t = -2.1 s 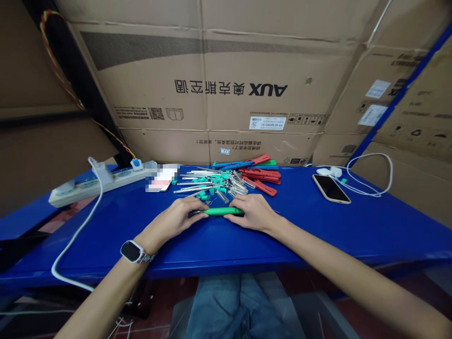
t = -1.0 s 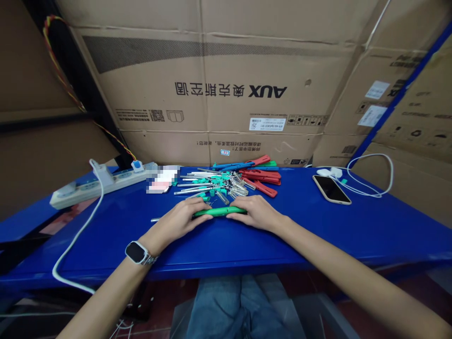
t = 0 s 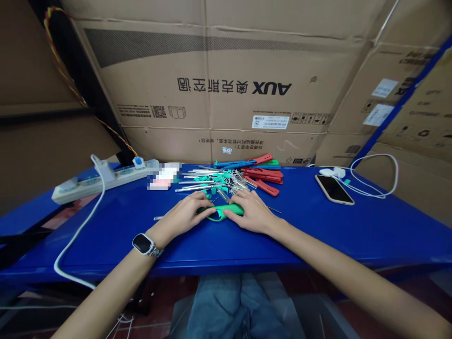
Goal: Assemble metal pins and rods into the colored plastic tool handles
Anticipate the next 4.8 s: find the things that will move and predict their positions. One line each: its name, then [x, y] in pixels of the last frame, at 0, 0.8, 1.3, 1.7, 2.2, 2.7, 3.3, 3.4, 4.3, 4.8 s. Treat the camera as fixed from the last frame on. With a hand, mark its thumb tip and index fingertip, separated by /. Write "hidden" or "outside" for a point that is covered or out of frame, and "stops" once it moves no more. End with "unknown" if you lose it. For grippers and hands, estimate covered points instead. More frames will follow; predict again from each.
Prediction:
green utility lighter with metal tube: [206, 214] [206, 215] [207, 216] [206, 215] [208, 213] [207, 212] [208, 205] [211, 199] [190, 178] [198, 186]
left hand: [217, 210]/[216, 211] [217, 223]/[212, 213] [220, 222]/[215, 214] [221, 223]/[215, 214] [219, 221]/[216, 211] [216, 215]/[216, 214] [211, 208]/[215, 204] [211, 203]/[215, 196] [202, 170]/[202, 176] [208, 184]/[210, 186]
right hand: [224, 212]/[230, 209] [230, 217]/[229, 210] [230, 220]/[229, 211] [230, 217]/[232, 211] [230, 220]/[235, 213] [232, 217]/[229, 213] [230, 214]/[229, 211] [229, 211]/[233, 211] [221, 189]/[225, 192] [223, 182]/[227, 182]

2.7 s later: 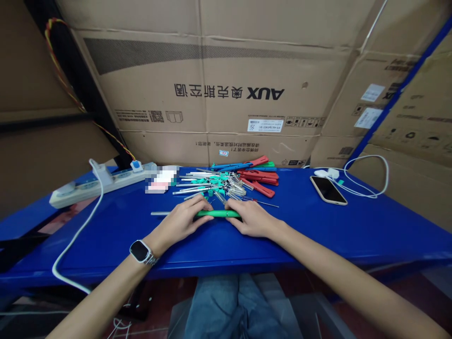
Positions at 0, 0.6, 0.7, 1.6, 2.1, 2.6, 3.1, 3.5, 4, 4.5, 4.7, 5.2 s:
green utility lighter with metal tube: [203, 214] [205, 207] [207, 201] [186, 180] [194, 189] [200, 194] [202, 194] [202, 194] [202, 195] [202, 195] [203, 194] [203, 198]
small green plastic collar: hidden hidden hidden hidden [223, 182] [249, 174] [243, 178] [242, 179] [242, 178] [243, 178] [244, 178] [246, 186]
left hand: [212, 216]/[212, 215] [207, 210]/[211, 206] [207, 205]/[211, 198] [199, 173]/[198, 178] [204, 186]/[206, 188] [210, 194]/[211, 190] [211, 195]/[210, 197] [210, 195]/[209, 198] [211, 195]/[211, 196] [212, 196]/[212, 191] [213, 196]/[214, 191] [218, 198]/[218, 191]
right hand: [228, 218]/[225, 214] [226, 215]/[226, 212] [225, 212]/[230, 212] [217, 191]/[221, 194] [220, 184]/[223, 184] [249, 170]/[243, 170] [245, 174]/[244, 175] [243, 175]/[244, 177] [244, 172]/[248, 181] [245, 171]/[249, 180] [245, 172]/[248, 178] [245, 168]/[254, 186]

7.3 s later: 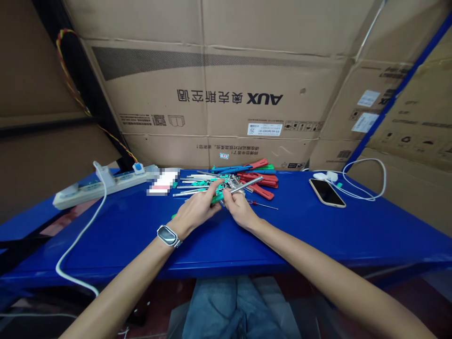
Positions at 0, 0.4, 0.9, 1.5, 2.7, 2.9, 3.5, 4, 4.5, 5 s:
green utility lighter with metal tube: [218, 198] [218, 197] [239, 185] [244, 173] [203, 219] [193, 220] stops
small red-handled screwdriver: [263, 204] [263, 204] [263, 204] [263, 204] [250, 197] [247, 196] [225, 185] [235, 180] stops
small green plastic collar: [227, 193] [226, 193] [251, 182] [245, 163] [195, 220] [187, 229] [187, 229] hidden hidden hidden
left hand: [217, 204]/[222, 180] [220, 202]/[224, 184] [218, 198]/[217, 193] [203, 188]/[206, 203] [226, 219]/[224, 216] [215, 196]/[214, 202] [217, 205]/[211, 207] [218, 212]/[213, 208] [219, 198]/[217, 203] [218, 195]/[216, 198]
right hand: [223, 189]/[228, 205] [222, 189]/[225, 205] [249, 171]/[253, 190] [231, 185]/[226, 190] [247, 202]/[246, 201] [238, 182]/[239, 184] [219, 182]/[225, 179] [232, 171]/[240, 172] [231, 173]/[240, 174] [234, 171]/[243, 172]

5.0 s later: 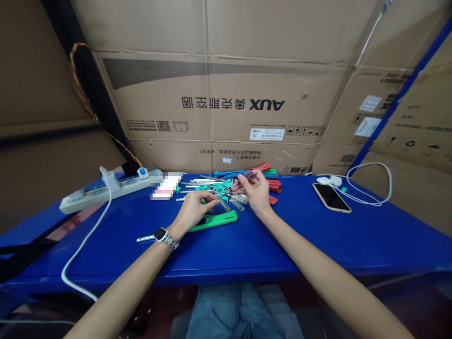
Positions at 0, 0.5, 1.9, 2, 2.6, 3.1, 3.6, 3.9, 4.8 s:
small red-handled screwdriver: [237, 186] [237, 186] [240, 188] [240, 189] [235, 196] [232, 200] [234, 191] stops
left hand: [221, 200]/[219, 202] [221, 200]/[220, 201] [229, 207]/[227, 203] [234, 218]/[230, 206] [233, 222]/[231, 217] [233, 223]/[230, 217] [240, 179]/[234, 181] [239, 179]/[236, 182] [238, 180]/[238, 180]
right hand: [237, 176]/[246, 177] [238, 176]/[246, 178] [239, 175]/[241, 179] [239, 176]/[242, 181] [231, 189]/[236, 192] [227, 194]/[235, 197] [227, 192]/[232, 193] [228, 192]/[228, 188] [228, 192]/[236, 191]

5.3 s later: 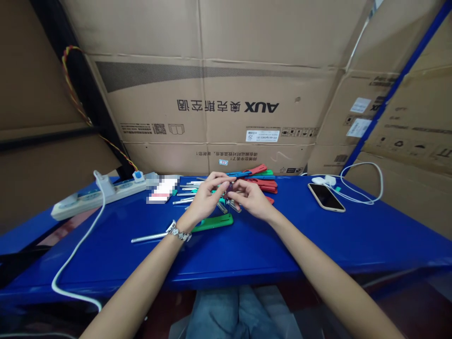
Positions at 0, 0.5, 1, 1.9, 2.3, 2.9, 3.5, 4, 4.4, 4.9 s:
small red-handled screwdriver: [229, 192] [233, 195] [230, 195] [228, 199] [248, 199] [238, 196] [239, 196] stops
left hand: [230, 183]/[236, 181] [228, 224]/[226, 218] stops
right hand: [227, 195]/[233, 194] [227, 192]/[224, 175] [219, 187]/[233, 186] [222, 194]/[226, 194] [241, 188]/[248, 191] [235, 185]/[241, 188] [237, 186]/[242, 189] [238, 186]/[243, 190] stops

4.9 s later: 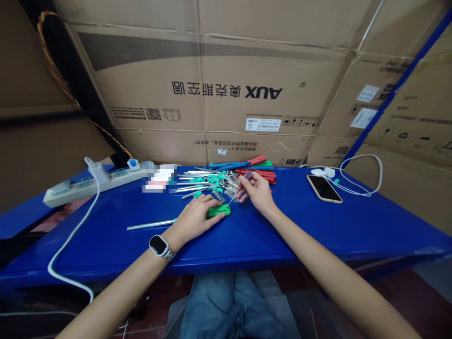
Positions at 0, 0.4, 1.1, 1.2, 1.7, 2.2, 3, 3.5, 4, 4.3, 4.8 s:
green utility lighter with metal tube: [186, 219] [187, 219] [189, 218] [188, 219] [187, 219] [189, 216] [190, 198] [184, 164] [209, 160] [210, 166] [202, 165]
small red-handled screwdriver: [239, 188] [239, 189] [240, 189] [245, 186] [253, 189] [253, 204] [255, 214] stops
left hand: [226, 214]/[225, 206] [225, 215]/[228, 208] [227, 216]/[233, 208] [227, 216]/[232, 208] [227, 216]/[231, 212] [226, 216]/[231, 211] [197, 202]/[204, 191] [190, 163]/[194, 158] [215, 162]/[218, 158] [217, 168]/[218, 167] [207, 168]/[210, 170]
right hand: [238, 176]/[243, 181] [237, 177]/[243, 181] [239, 177]/[244, 181] [243, 174]/[247, 179] [247, 176]/[250, 182] [242, 194]/[245, 191] [220, 198]/[220, 191] [213, 171]/[211, 170] [221, 176]/[219, 174] [220, 176]/[219, 176] [224, 167]/[221, 166]

